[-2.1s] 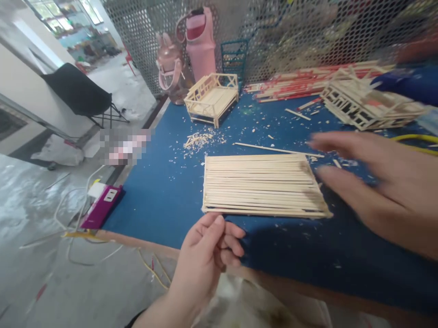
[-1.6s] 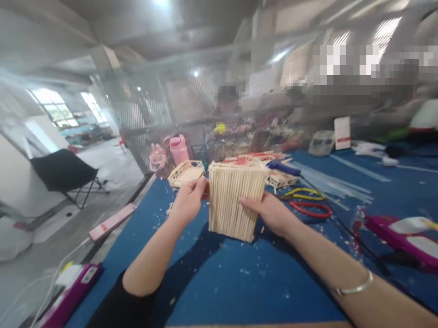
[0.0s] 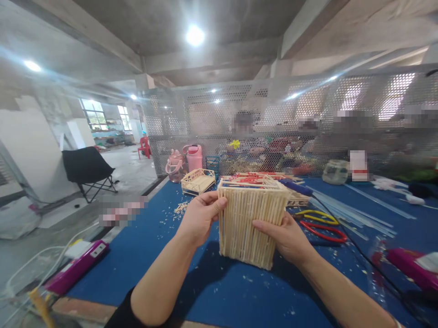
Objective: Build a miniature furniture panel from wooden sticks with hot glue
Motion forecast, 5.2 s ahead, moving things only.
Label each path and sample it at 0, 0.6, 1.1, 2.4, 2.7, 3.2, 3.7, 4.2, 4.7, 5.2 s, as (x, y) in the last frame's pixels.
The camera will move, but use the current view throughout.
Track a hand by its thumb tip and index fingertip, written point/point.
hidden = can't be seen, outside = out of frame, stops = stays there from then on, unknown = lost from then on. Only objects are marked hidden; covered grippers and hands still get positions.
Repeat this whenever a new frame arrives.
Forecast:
rectangular wooden stick panel: (250, 226) (255, 221) (255, 223) (263, 249) stops
left hand: (235, 198)/(233, 199) (232, 228)/(234, 227) (235, 221)/(237, 217) (212, 209)/(202, 184) (237, 244)/(229, 201) (240, 315)/(281, 278) (213, 316)/(234, 250) outside/(224, 251) outside/(201, 261) (177, 295)/(208, 251)
right hand: (252, 224)/(246, 217) (257, 219)/(253, 210) (256, 218)/(251, 212) (258, 203)/(263, 208) (246, 250)/(245, 257) outside/(297, 306) (306, 307)/(284, 304) outside/(268, 290) outside (333, 282)/(328, 283)

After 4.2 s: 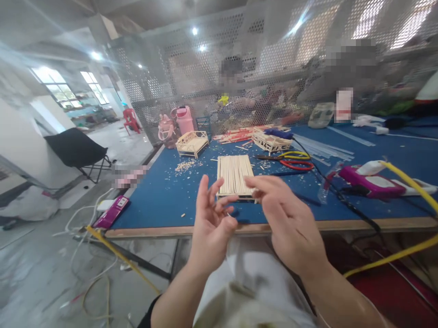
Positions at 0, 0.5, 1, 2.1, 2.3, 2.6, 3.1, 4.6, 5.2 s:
rectangular wooden stick panel: (235, 175) (235, 175) (235, 175) (235, 175) (231, 176) (231, 171) (229, 166) stops
left hand: (235, 216)/(208, 174) (239, 216)/(191, 177) (180, 198)/(198, 178) (201, 154)/(202, 158) (211, 159)/(210, 161) (211, 157)/(212, 161) (194, 143)/(195, 142) (207, 148)/(198, 135) (210, 152)/(200, 136)
right hand: (255, 195)/(234, 183) (233, 217)/(227, 220) (278, 178)/(276, 181) (244, 167)/(251, 173) (235, 168)/(245, 172) (234, 161)/(243, 165) (238, 161)/(240, 163) (241, 166)/(240, 166) (241, 166)/(240, 165)

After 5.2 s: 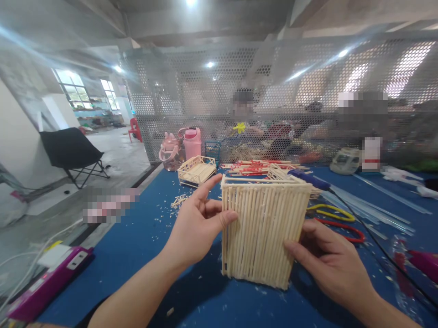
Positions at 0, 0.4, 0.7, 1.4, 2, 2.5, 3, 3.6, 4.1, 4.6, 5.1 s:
rectangular wooden stick panel: (261, 232) (261, 232) (258, 235) (270, 223) (262, 230) (254, 238) stops
left hand: (239, 213)/(220, 175) (242, 222)/(217, 176) (240, 204)/(204, 169) (248, 226)/(240, 231) (247, 254)/(235, 233) (238, 226)/(231, 243) (206, 210)/(208, 203) (217, 227)/(222, 226) (223, 225)/(214, 239) (236, 244)/(227, 232) (241, 251)/(228, 232)
right hand: (284, 239)/(281, 237) (281, 236)/(277, 235) (279, 243)/(282, 251) (286, 219)/(292, 220) (278, 224)/(280, 223) (267, 231)/(270, 230) (275, 216)/(278, 212) (284, 233)/(281, 232) (284, 234)/(279, 233) (274, 258)/(266, 256) (271, 274)/(265, 266)

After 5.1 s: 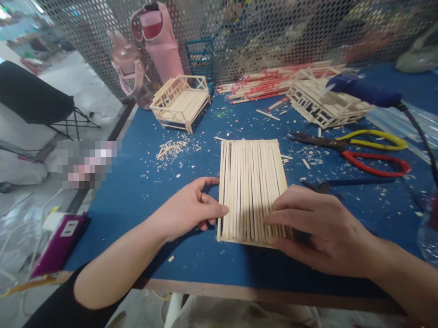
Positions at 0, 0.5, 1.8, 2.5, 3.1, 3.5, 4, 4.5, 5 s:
rectangular wooden stick panel: (253, 190) (253, 190) (239, 201) (243, 207) (238, 214) (238, 212) (237, 216) (231, 217) (233, 205)
left hand: (235, 213)/(221, 183) (232, 224)/(217, 175) (184, 203)/(187, 199) (193, 201)/(182, 188) (181, 161)/(146, 141) (184, 162)/(153, 139) (178, 154)/(141, 135) (171, 159)/(115, 117) (205, 210)/(147, 146)
right hand: (271, 235)/(263, 226) (269, 235)/(263, 227) (285, 231)/(280, 214) (268, 190)/(265, 185) (267, 210)/(265, 190) (264, 206)/(263, 191) (262, 210)/(261, 195) (265, 217)/(264, 203) (267, 204)/(269, 187)

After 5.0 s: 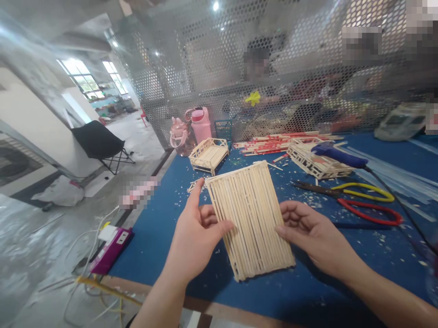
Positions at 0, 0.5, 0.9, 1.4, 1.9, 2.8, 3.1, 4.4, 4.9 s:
rectangular wooden stick panel: (249, 220) (254, 223) (255, 230) (251, 231) (249, 231) (249, 228) (248, 227) (249, 233) (252, 229)
left hand: (232, 220)/(197, 181) (240, 233)/(213, 196) (237, 231)/(214, 207) (201, 250)/(202, 246) (234, 273)/(232, 267) (233, 260)/(238, 252) (234, 259)/(240, 259) (217, 202)/(208, 195) (222, 203)/(214, 193)
right hand: (272, 224)/(275, 216) (274, 225)/(278, 214) (270, 228)/(270, 219) (274, 244)/(269, 238) (264, 294)/(250, 272) (263, 282)/(251, 269) (260, 283)/(245, 268) (269, 283)/(251, 287) (269, 284)/(253, 286)

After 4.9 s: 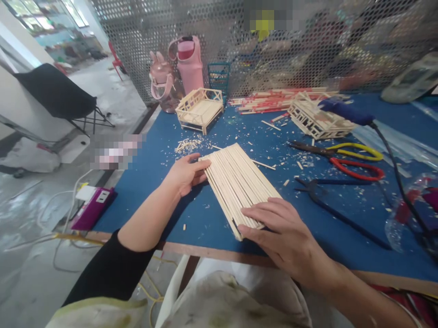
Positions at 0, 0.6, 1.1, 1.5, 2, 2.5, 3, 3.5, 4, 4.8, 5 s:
rectangular wooden stick panel: (240, 186) (238, 192) (231, 182) (234, 187) (233, 203) (238, 209) (231, 203) (234, 191) (235, 192) (216, 183) (220, 182)
left hand: (210, 162)/(201, 153) (202, 161)/(198, 157) (192, 217)/(188, 204) (189, 161)/(184, 150) (218, 194)/(204, 198) (226, 206)/(209, 210) (225, 178)/(224, 178) (227, 169)/(222, 172) (225, 166)/(215, 164) (231, 154)/(229, 154) (241, 173)/(232, 142)
right hand: (253, 230)/(237, 233) (277, 231)/(275, 215) (266, 170)/(270, 164) (271, 227)/(268, 228) (265, 194)/(271, 191) (252, 193)/(256, 187) (246, 179)/(250, 171) (247, 172)/(248, 168) (247, 163)/(250, 164) (279, 174)/(271, 167) (267, 199)/(277, 192)

